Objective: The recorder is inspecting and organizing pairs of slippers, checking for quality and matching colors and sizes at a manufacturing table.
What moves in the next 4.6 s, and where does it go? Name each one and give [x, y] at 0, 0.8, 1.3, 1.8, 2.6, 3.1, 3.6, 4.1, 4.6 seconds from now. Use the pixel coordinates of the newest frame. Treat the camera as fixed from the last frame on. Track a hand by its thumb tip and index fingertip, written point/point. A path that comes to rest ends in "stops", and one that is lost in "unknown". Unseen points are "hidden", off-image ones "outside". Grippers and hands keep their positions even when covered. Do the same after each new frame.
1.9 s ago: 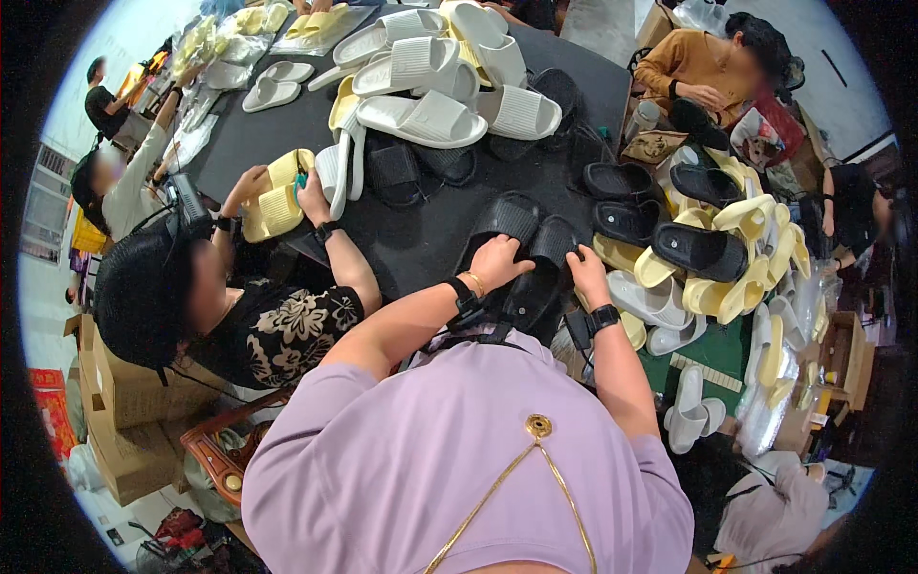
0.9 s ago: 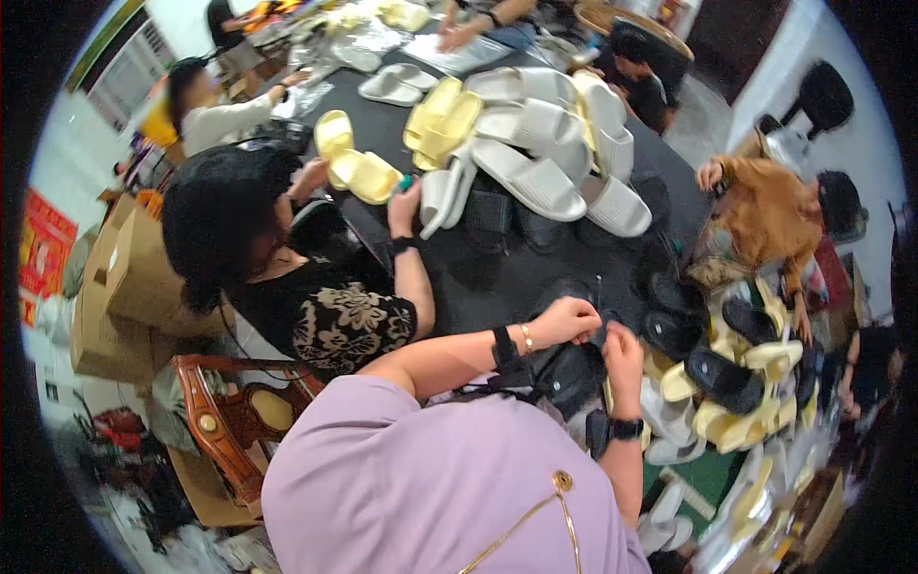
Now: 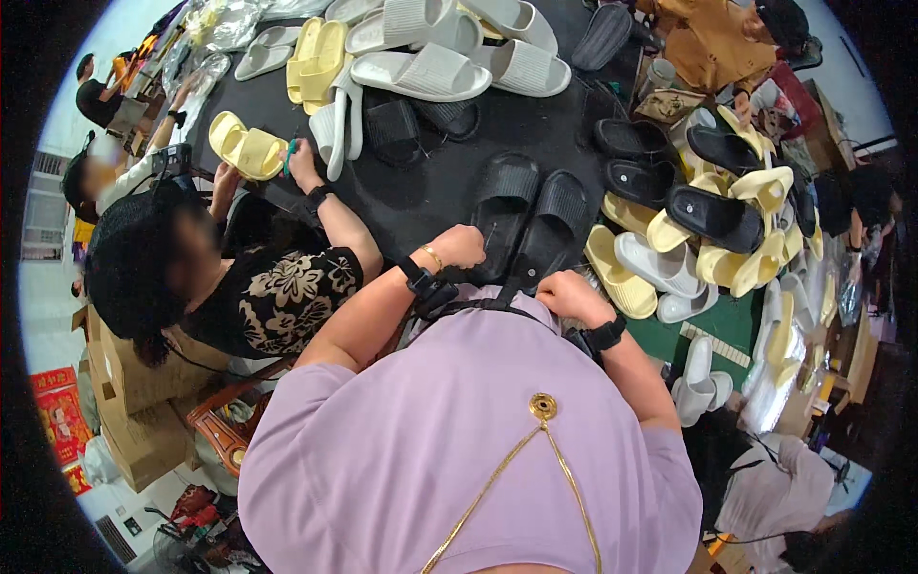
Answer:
thin plastic tie: [489, 234] hidden hidden hidden hidden [538, 170] [538, 171] [543, 178] [541, 165]
left hand: [480, 255]/[471, 259] [493, 225]/[486, 223] [503, 208]/[495, 210] [496, 157]/[482, 156] [502, 150]/[498, 148] [530, 167]/[528, 167] [531, 170]/[530, 169] [539, 180]/[535, 175] [481, 115]/[471, 98]
right hand: [540, 297]/[540, 296] [512, 288]/[519, 287] [540, 242]/[548, 246] [546, 235]/[544, 225] [588, 180]/[590, 186] [543, 175]/[545, 175] [543, 176]/[544, 176] [547, 182]/[546, 183] [559, 185]/[559, 184]

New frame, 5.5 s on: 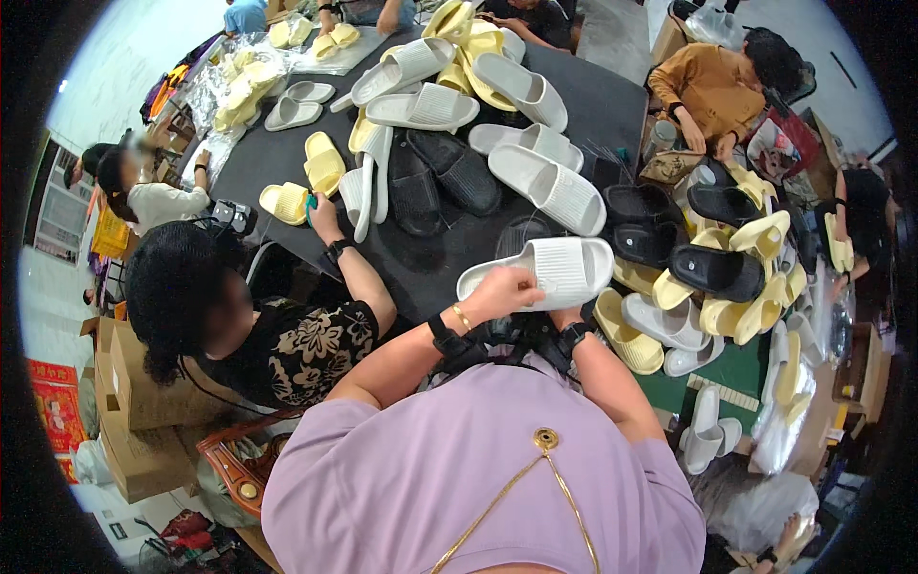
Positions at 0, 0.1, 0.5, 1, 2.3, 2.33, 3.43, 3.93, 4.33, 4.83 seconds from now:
black slipper, left foot: [519, 241] [521, 241] hidden hidden [777, 277] [774, 282] hidden hidden hidden hidden
black slipper, right foot: [545, 324] [540, 329] hidden hidden [796, 298] [790, 308] [752, 367] stops
light grey slipper, right foot: [542, 274] [542, 276] [538, 278] [548, 260] [569, 288] [569, 288] [569, 288] [542, 272] [540, 281] [540, 281]
light grey slipper, left foot: [548, 187] [548, 187] [569, 206] [573, 194] [536, 229] [537, 231] [533, 234] [501, 237] [499, 252] [497, 252]
left hand: [539, 291]/[528, 286] [529, 267]/[522, 263] [528, 240]/[539, 199] [529, 217]/[537, 211] [498, 266]/[495, 255] [498, 265]/[495, 251] [543, 260]/[529, 245] [522, 252]/[503, 248] [510, 282]/[502, 282] [508, 272]/[508, 266]
right hand: [536, 283]/[545, 268] [538, 287]/[548, 270] [535, 279]/[541, 261] [546, 272]/[548, 259] [787, 281]/[789, 286] [794, 280]/[795, 286] [601, 357]/[602, 355] [615, 351]/[615, 355] [606, 344]/[605, 342] [608, 346]/[606, 342]

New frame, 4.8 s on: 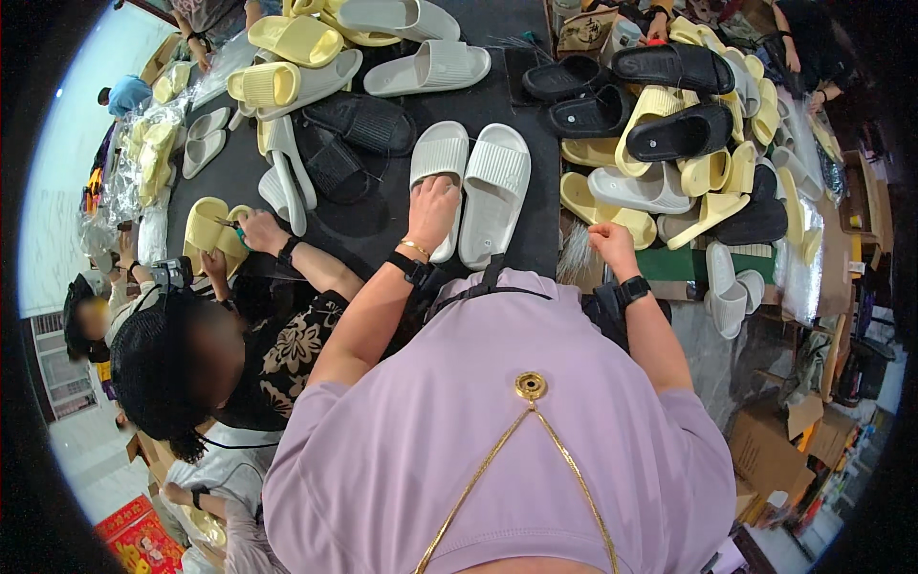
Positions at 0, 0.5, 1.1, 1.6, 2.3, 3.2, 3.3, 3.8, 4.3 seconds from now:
light grey slipper, left foot: [438, 184] [438, 186] [439, 182] [452, 187] [454, 197] stops
thin plastic tie: hidden hidden hidden hidden [485, 184] [413, 155] [414, 154] hidden hidden
left hand: [456, 198]/[455, 192] [471, 197]/[465, 199] [473, 186]/[453, 187] [486, 198]/[461, 193] [487, 170]/[495, 178] [446, 163]/[461, 176] [446, 163]/[462, 176] [458, 208]/[455, 229] [463, 230]/[451, 248]
right hand: [593, 235]/[590, 231] [586, 229]/[586, 229] [585, 214]/[583, 217] [573, 184]/[566, 185] [515, 211]/[505, 211] [517, 227]/[510, 225] [514, 237]/[509, 238] [520, 259]/[523, 258] [529, 258]/[535, 260]

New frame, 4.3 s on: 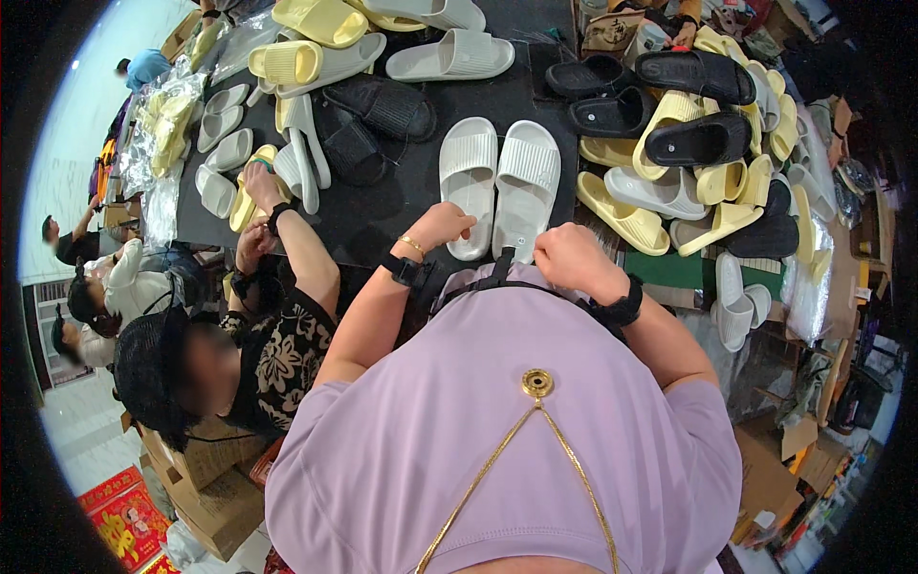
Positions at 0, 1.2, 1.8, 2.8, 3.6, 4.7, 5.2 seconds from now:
thin plastic tie: hidden [440, 135] hidden [502, 127] [505, 137] [504, 145] hidden
left hand: [475, 220]/[462, 237] [446, 152]/[441, 156] [444, 131]/[436, 138] [491, 132]/[489, 129] [498, 141]/[497, 139] [497, 147]/[499, 146] [388, 126]/[363, 102]
right hand: [540, 252]/[546, 255] [529, 205]/[521, 185] [548, 137]/[561, 138] [522, 127]/[521, 125] [514, 138]/[510, 137] [508, 143]/[507, 144] [544, 150]/[548, 143]

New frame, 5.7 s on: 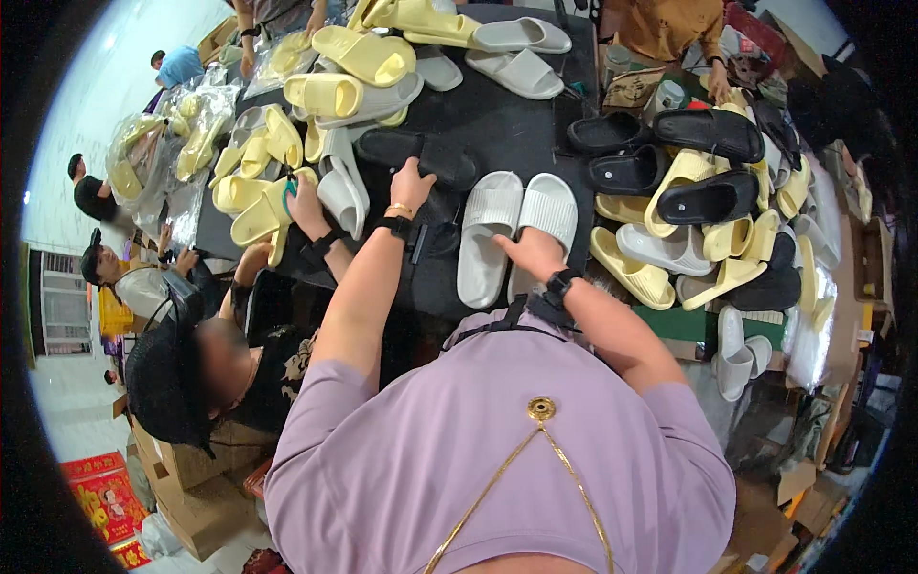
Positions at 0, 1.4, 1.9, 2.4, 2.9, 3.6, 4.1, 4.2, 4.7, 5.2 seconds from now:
light grey slipper, right foot: [544, 234] [578, 211] [577, 207] [564, 210] [556, 220] [554, 223] [556, 222] [556, 222] [563, 220] [568, 220]
light grey slipper, left foot: [488, 238] [525, 236] [525, 238] [522, 241] [523, 252] [520, 257] [513, 255] [513, 254] [517, 256] [521, 258]
black ribbed slipper: [417, 156] [434, 182] [434, 182] [434, 182] [434, 182] [434, 182] [435, 183] [433, 180] [440, 186] [454, 182]
left hand: [431, 177]/[413, 161] [515, 159]/[514, 159] [521, 169]/[516, 166] [515, 163]/[513, 169] [512, 197]/[505, 206] [505, 202]/[495, 211] [489, 172]/[485, 177] [482, 161]/[477, 162] [507, 186]/[496, 183] [511, 177]/[503, 176]
right hand: [500, 241]/[522, 249] [550, 238]/[556, 242] [550, 241]/[564, 243] [548, 236]/[562, 242] [544, 243]/[555, 245] [536, 249]/[560, 249] stops

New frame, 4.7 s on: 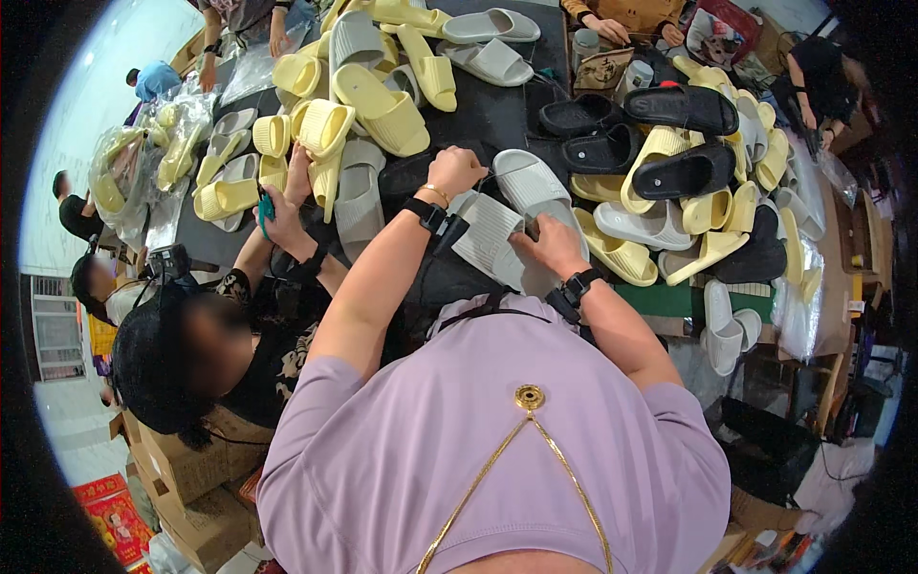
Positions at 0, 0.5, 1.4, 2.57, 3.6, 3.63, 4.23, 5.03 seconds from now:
light grey slipper, right foot: [539, 202] [544, 201] [542, 199] [554, 202] [690, 155] [702, 154] hidden hidden
light grey slipper, left foot: [496, 241] [501, 243] [497, 235] [501, 216] [668, 138] [680, 139] hidden hidden
black ribbed slipper: hidden hidden hidden hidden [494, 241] [494, 241] [494, 241] [538, 245]
black ribbed slipper: [416, 175] [430, 171] [427, 171] hidden [488, 177] [488, 177] [469, 182] [462, 229]
left hand: [483, 173]/[472, 170] [487, 164]/[479, 164] [491, 164]/[483, 161] [455, 127]/[451, 135] [216, 160]/[222, 177] [229, 153]/[229, 167] [452, 183]/[441, 187] [494, 240]/[495, 232]
right hand: [514, 237]/[539, 229] [515, 237]/[542, 227] [516, 221]/[538, 216] [531, 212]/[539, 215] [694, 165]/[695, 155] [709, 161]/[710, 151] [651, 167]/[652, 161] [560, 208]/[565, 213]

